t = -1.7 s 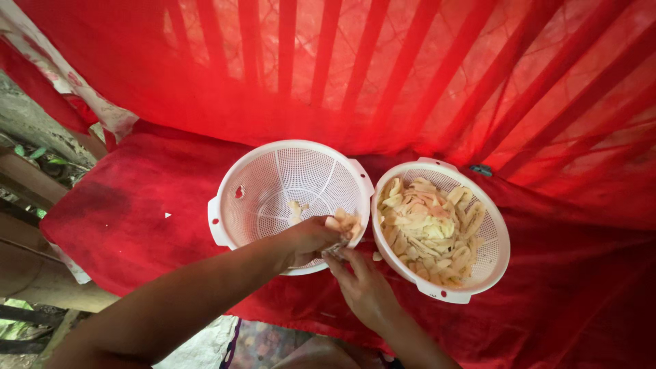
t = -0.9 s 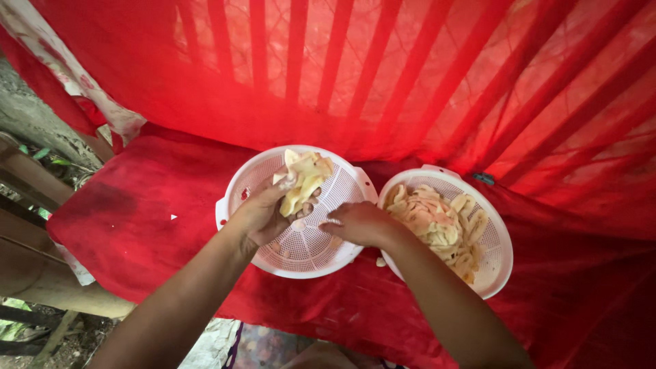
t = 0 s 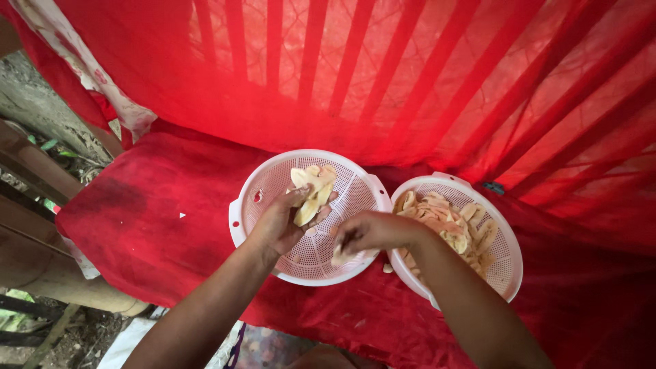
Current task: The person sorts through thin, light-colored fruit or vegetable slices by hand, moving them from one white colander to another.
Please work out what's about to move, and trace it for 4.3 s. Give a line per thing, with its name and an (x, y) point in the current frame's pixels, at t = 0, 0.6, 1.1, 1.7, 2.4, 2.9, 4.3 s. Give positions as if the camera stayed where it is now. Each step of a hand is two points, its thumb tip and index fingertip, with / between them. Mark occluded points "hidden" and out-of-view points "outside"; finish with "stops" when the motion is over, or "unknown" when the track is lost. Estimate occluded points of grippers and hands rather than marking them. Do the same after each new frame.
handful of pale banana slices: (313, 191) (356, 193) (366, 214) (373, 221) (371, 213) (365, 210) (369, 215)
left hand: (306, 188)/(319, 179) (354, 200)/(357, 179) (373, 229)/(379, 204) (379, 227)/(383, 212) (380, 221)/(379, 205) (378, 219)/(379, 202) (362, 194)/(388, 206)
right hand: (345, 254)/(335, 250) (439, 212)/(441, 211) (387, 223)/(380, 208) (391, 215)/(388, 207) (450, 202)/(446, 197) (435, 211)/(431, 202) (415, 225)/(412, 206)

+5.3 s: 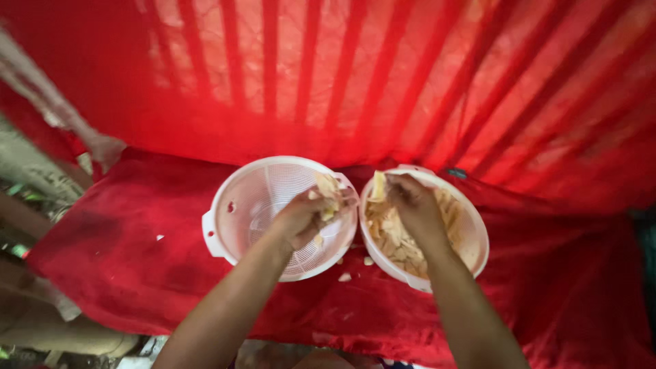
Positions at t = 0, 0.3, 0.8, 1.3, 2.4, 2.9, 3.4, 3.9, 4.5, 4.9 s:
handful of pale banana slices: (327, 196) (335, 195) (344, 195) (350, 202) (372, 222) (387, 227) (401, 228) (387, 223) (377, 215) (381, 216)
left hand: (333, 201)/(341, 186) (331, 185)/(345, 181) (343, 190)/(359, 183) (347, 189)/(362, 186) (365, 205)/(377, 211) (373, 204)/(396, 224) (388, 214)/(403, 220) (382, 227)/(394, 209) (372, 217)/(381, 196) (371, 224)/(378, 200)
right hand: (387, 188)/(384, 180) (379, 204)/(378, 192) (353, 218)/(352, 200) (364, 219)/(368, 206) (382, 224)/(383, 212) (420, 231)/(420, 216) (434, 224)/(433, 210) (395, 255)/(399, 236) (409, 242)/(407, 224) (397, 248)/(402, 235)

